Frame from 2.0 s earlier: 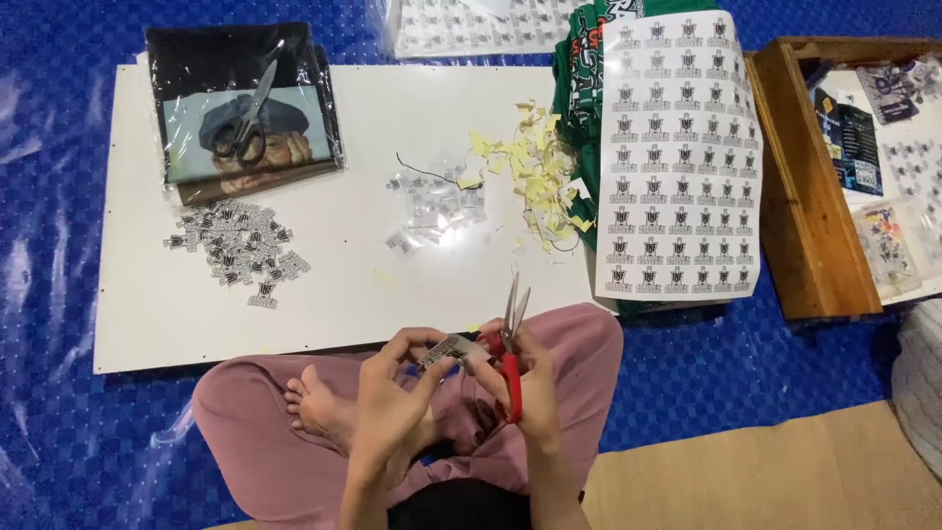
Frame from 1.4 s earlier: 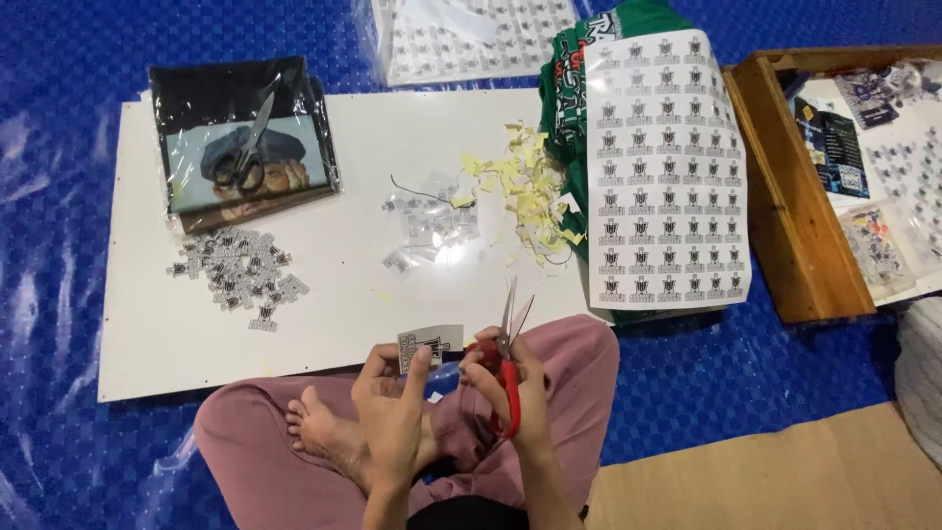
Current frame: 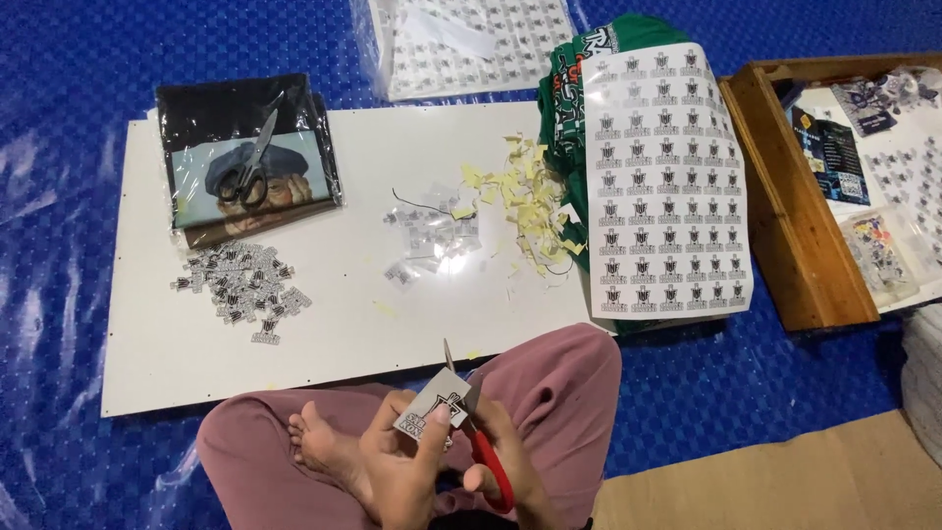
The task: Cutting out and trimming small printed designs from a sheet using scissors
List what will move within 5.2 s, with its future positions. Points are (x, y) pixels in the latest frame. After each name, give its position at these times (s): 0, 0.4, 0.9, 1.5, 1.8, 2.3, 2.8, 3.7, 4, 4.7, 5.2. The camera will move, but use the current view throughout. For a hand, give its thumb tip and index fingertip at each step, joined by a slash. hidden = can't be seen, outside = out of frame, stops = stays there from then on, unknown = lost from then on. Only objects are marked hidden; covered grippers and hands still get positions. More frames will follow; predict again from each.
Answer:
red-handled scissors: (473, 427) (473, 434) (477, 439) (478, 439) (477, 440) (483, 440) (484, 442) (480, 443) (482, 445) (480, 447) (471, 450)
small printed logo sticker: (434, 406) (440, 416) (448, 422) (449, 422) (448, 422) (457, 424) (458, 427) (452, 421) (455, 420) (450, 428) (438, 433)
left hand: (442, 414)/(432, 423) (445, 425)/(433, 438) (455, 430)/(440, 445) (458, 432)/(440, 449) (455, 431)/(440, 449) (464, 434)/(446, 454) (464, 436)/(447, 457) (462, 431)/(446, 452) (465, 429)/(449, 455) (461, 437)/(441, 460) (447, 440)/(429, 460)
right hand: (470, 486)/(437, 394) (468, 492)/(432, 406) (478, 494)/(446, 423) (481, 494)/(446, 433) (478, 496)/(446, 440) (484, 496)/(449, 426) (485, 499)/(455, 434) (477, 491)/(458, 434) (464, 444)/(462, 434) (460, 475)/(456, 446) (477, 510)/(437, 447)

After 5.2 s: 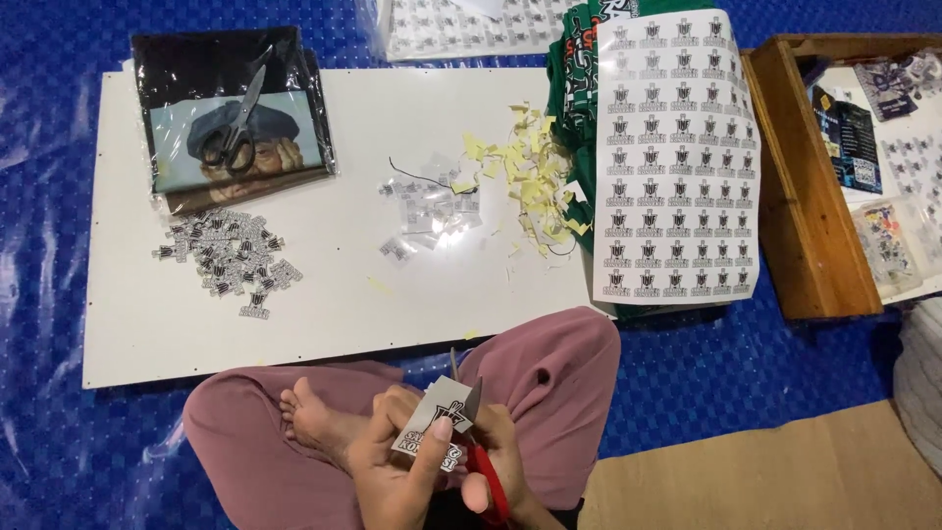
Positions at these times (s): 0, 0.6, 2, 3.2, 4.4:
small printed logo sticker: (437, 420) (406, 415) (426, 413) (426, 418) (418, 418)
left hand: (446, 427)/(427, 447) (412, 419)/(399, 438) (445, 412)/(440, 409) (443, 422)/(436, 413) (431, 421)/(423, 413)
right hand: (479, 507)/(436, 434) (465, 505)/(427, 451) (482, 503)/(430, 425) (481, 507)/(441, 449) (473, 505)/(438, 460)

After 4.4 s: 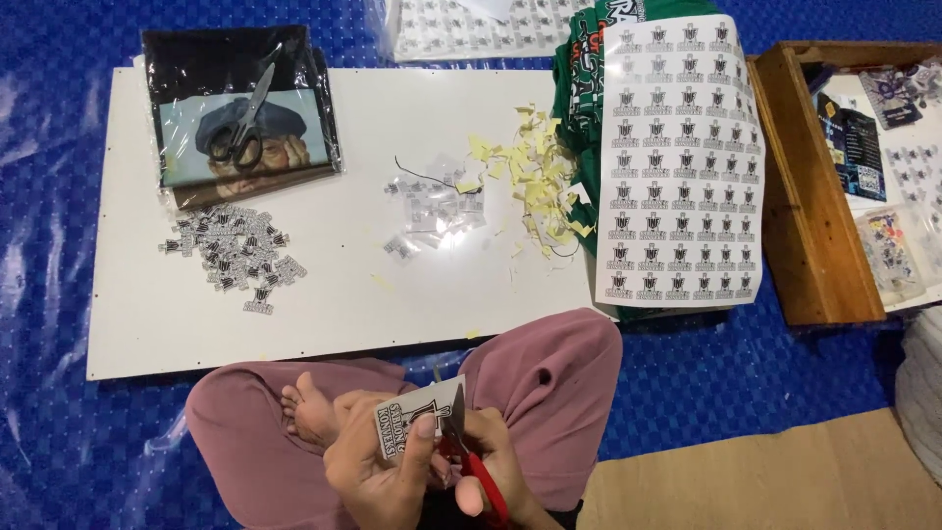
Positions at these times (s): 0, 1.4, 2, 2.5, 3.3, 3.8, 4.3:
left hand: (433, 421)/(425, 413) (440, 426)/(428, 412) (448, 427)/(432, 414) (447, 430)/(431, 419) (451, 423)/(446, 415) (451, 424)/(447, 416) (435, 413)/(429, 409)
right hand: (474, 506)/(439, 459) (503, 508)/(428, 448) (448, 451)/(444, 450) (503, 511)/(447, 455) (498, 505)/(441, 436) (489, 500)/(450, 455) (490, 493)/(433, 445)

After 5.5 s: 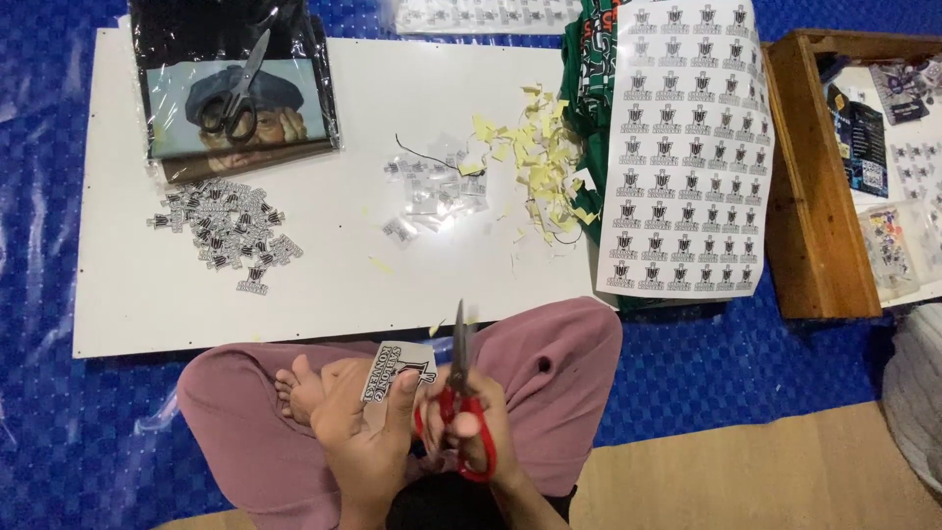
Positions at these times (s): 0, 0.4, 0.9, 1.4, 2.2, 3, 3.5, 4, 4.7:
red-handled scissors: (458, 393) (510, 354) (469, 389) (450, 419) (455, 422) (466, 421) (469, 423) stops
small printed logo sticker: (399, 372) (438, 360) (413, 357) (407, 369) (412, 377) (422, 396) (426, 401) (434, 406) (420, 410)
left hand: (417, 373)/(407, 376) (443, 382)/(429, 374) (427, 376)/(423, 355) (425, 383)/(420, 370) (430, 390)/(428, 375) (447, 397)/(443, 377) (449, 400)/(448, 389) (455, 404)/(465, 401) (441, 405)/(441, 391)
right hand: (442, 401)/(432, 395) (461, 363)/(478, 339) (458, 433)/(432, 392) (453, 469)/(415, 411) (457, 470)/(414, 410) (470, 470)/(436, 429) (477, 476)/(438, 432) (472, 472)/(442, 430) (480, 489)/(437, 431)

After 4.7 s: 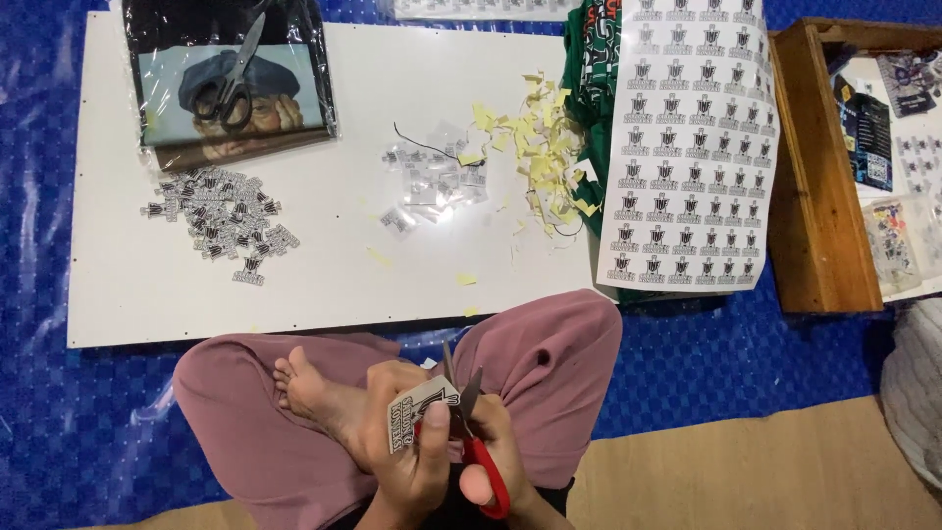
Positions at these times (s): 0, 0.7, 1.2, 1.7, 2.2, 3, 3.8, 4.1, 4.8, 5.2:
left hand: (442, 406)/(442, 391) (446, 401)/(450, 397) (441, 403)/(446, 405) stops

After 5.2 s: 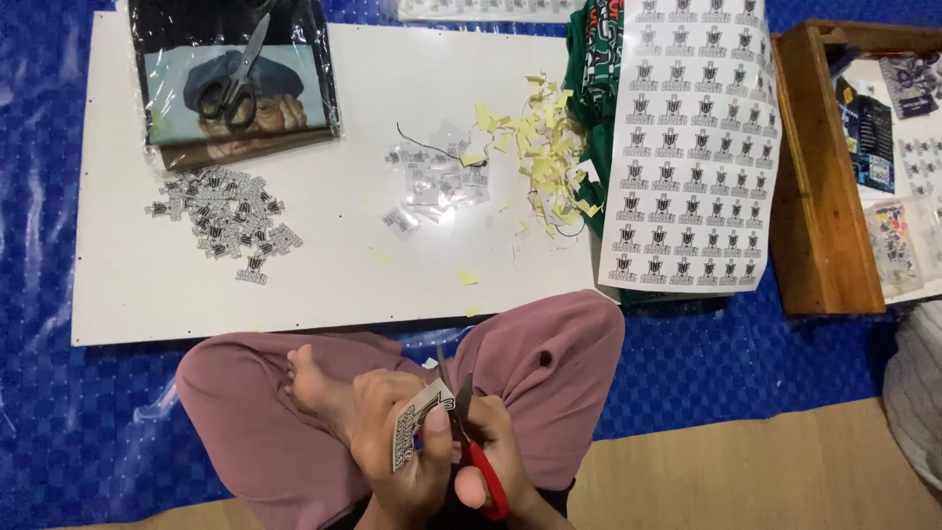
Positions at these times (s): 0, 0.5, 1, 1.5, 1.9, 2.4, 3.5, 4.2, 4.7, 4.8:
red-handled scissors: (464, 431) (515, 395) (543, 363) (523, 381) (462, 420) (466, 426) (471, 430) (472, 428) (458, 388) (457, 384)
small printed logo sticker: (421, 418) (434, 382) (472, 369) (449, 356) (440, 360) (438, 370) (438, 380) (438, 378) (429, 331) (427, 327)
left hand: (442, 406)/(444, 408) (452, 397)/(450, 378) (447, 391)/(446, 389) (438, 384)/(433, 386) (439, 387)/(430, 382) (441, 397)/(442, 380) (455, 403)/(451, 380) (452, 403)/(451, 377) (430, 363)/(433, 344) (428, 358)/(435, 339)
right hand: (472, 498)/(441, 440) (503, 436)/(470, 373) (492, 379)/(615, 329) (499, 404)/(483, 361) (449, 476)/(419, 395) (480, 493)/(429, 393) (481, 484)/(431, 423) (484, 477)/(431, 419) (474, 427)/(423, 397) (469, 423)/(424, 393)

